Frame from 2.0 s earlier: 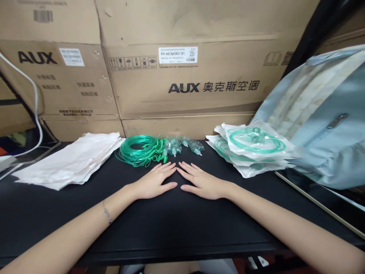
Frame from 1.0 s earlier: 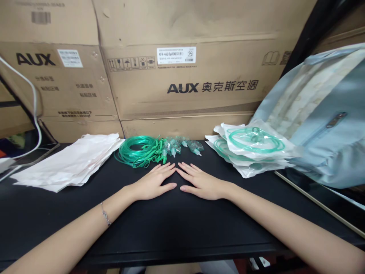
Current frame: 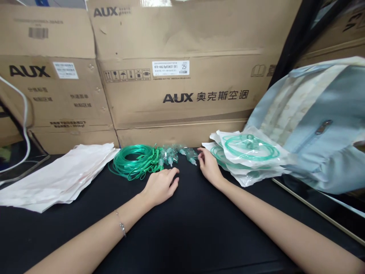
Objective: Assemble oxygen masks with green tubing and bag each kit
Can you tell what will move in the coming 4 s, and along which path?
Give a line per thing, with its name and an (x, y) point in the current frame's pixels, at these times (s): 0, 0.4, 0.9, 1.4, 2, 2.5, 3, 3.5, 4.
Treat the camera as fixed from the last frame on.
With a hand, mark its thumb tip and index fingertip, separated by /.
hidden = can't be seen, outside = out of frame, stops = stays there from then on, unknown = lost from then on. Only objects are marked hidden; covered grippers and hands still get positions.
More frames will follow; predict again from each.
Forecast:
clear green oxygen mask: (192, 155) (183, 165) (182, 175) (182, 175) (177, 168) (180, 173) (181, 173) (180, 181) (178, 177)
small metal nose clip: hidden hidden hidden (192, 150) (190, 155) (184, 164) (181, 168) (179, 169) (177, 169)
left hand: (177, 178)/(178, 174) (180, 173)/(173, 158) (181, 184)/(187, 172) (180, 184)/(186, 171) (174, 177)/(176, 166) (181, 175)/(177, 165) (178, 176)/(172, 157) (182, 180)/(181, 180) (173, 166)/(173, 168)
right hand: (201, 158)/(196, 150) (193, 166)/(188, 160) (193, 150)/(192, 146) (195, 150)/(193, 151) (191, 159)/(192, 162) (186, 167)/(187, 168) (183, 173)/(183, 174) (181, 178)/(179, 177) (180, 175)/(178, 163)

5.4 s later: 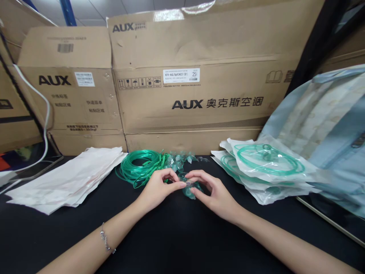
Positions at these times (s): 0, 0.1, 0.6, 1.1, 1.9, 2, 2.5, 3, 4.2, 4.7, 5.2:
clear green oxygen mask: (191, 188) (191, 188) (192, 196) (193, 197) (192, 199) (193, 195) (193, 196) (191, 196) (188, 196) (190, 194) (191, 192)
left hand: (186, 183)/(179, 184) (187, 183)/(178, 184) (188, 183)/(182, 184) (190, 189)/(186, 182) (190, 192)/(188, 190) (187, 190)/(190, 187) (186, 185)/(184, 182) (186, 183)/(185, 182) (190, 186)/(183, 188) stops
right hand: (191, 189)/(186, 177) (191, 187)/(186, 176) (191, 184)/(186, 176) (193, 186)/(188, 185) (190, 186)/(185, 182) (191, 182)/(184, 180) (192, 184)/(187, 176) (191, 184)/(190, 176) (189, 186)/(188, 186) (190, 185)/(179, 176) (188, 187)/(181, 181)

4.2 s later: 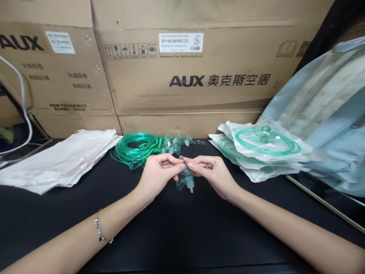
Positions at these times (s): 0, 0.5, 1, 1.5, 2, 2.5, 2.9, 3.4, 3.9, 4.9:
clear green oxygen mask: (186, 175) (188, 173) (189, 171) (193, 171) (194, 173) (194, 173) (193, 175) (193, 176) (193, 180) (194, 177)
left hand: (188, 165)/(182, 168) (189, 167)/(183, 168) (188, 166)/(182, 167) (189, 166)/(185, 166) (189, 165)/(189, 166) (189, 165)/(189, 167) (190, 168)/(190, 168) (189, 167)/(188, 166) (193, 168)/(188, 167) (191, 170)/(180, 165)
right hand: (188, 165)/(187, 166) (188, 165)/(178, 156) (187, 166)/(180, 161) (187, 165)/(182, 153) (189, 165)/(181, 154) (188, 164)/(182, 152) (187, 167)/(182, 155) (188, 166)/(181, 157) (189, 170)/(181, 159) (188, 169)/(181, 155)

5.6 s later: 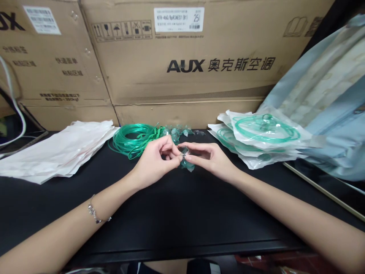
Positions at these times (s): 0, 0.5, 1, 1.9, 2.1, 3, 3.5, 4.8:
clear green oxygen mask: (186, 160) (183, 157) (181, 156) (182, 166) (183, 166) (183, 167) (179, 168) (175, 162)
left hand: (183, 158)/(165, 152) (186, 156)/(182, 151) (188, 156)/(187, 144) (188, 156)/(190, 156) (188, 157)/(190, 156) (188, 156)/(189, 158) (185, 157)/(186, 160) (183, 160)/(184, 163)
right hand: (185, 158)/(177, 147) (188, 165)/(196, 163) (189, 160)/(192, 160) (191, 158)/(195, 161) (190, 158)/(194, 162) (186, 158)/(194, 161) (184, 162)/(186, 162) (185, 160)/(183, 163)

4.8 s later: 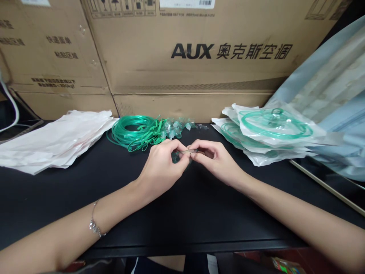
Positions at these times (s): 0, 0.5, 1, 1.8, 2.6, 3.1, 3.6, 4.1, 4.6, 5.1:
clear green oxygen mask: (179, 156) (184, 167) (183, 159) (183, 162) (189, 162) (189, 163) (193, 167) (192, 166) (188, 163) (187, 160)
left hand: (187, 153)/(188, 157) (190, 154)/(190, 158) (190, 147)/(189, 151) (192, 150)/(191, 151) (192, 148)/(196, 152) (190, 152)/(186, 146) (196, 153)/(191, 145) (196, 154)/(187, 144) (189, 151)/(190, 144) (189, 149)/(186, 141)
right hand: (189, 154)/(187, 158) (187, 155)/(189, 159) (190, 152)/(189, 155) (189, 153)/(190, 159) (191, 152)/(194, 159) (191, 155)/(196, 163) (197, 156)/(201, 163) (195, 157)/(199, 163) (199, 156)/(196, 158) (199, 153)/(195, 153)

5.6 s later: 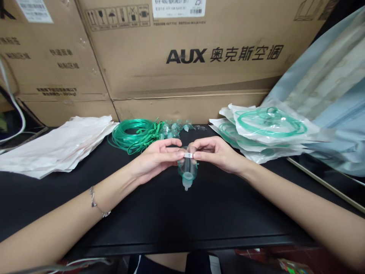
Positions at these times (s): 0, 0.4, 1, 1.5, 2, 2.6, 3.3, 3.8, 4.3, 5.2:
clear green oxygen mask: (188, 167) (187, 172) (191, 172) (186, 158) (185, 155) (183, 152) stops
left hand: (186, 154)/(182, 144) (187, 159)/(183, 150) (189, 159)/(184, 152) (189, 155)/(177, 142) (186, 160)/(180, 153) (173, 176)/(171, 152) unknown
right hand: (191, 158)/(192, 160) (190, 160)/(189, 161) (195, 162)/(193, 159) (186, 148)/(186, 149) (187, 147)/(189, 154) (198, 166)/(193, 149) unknown

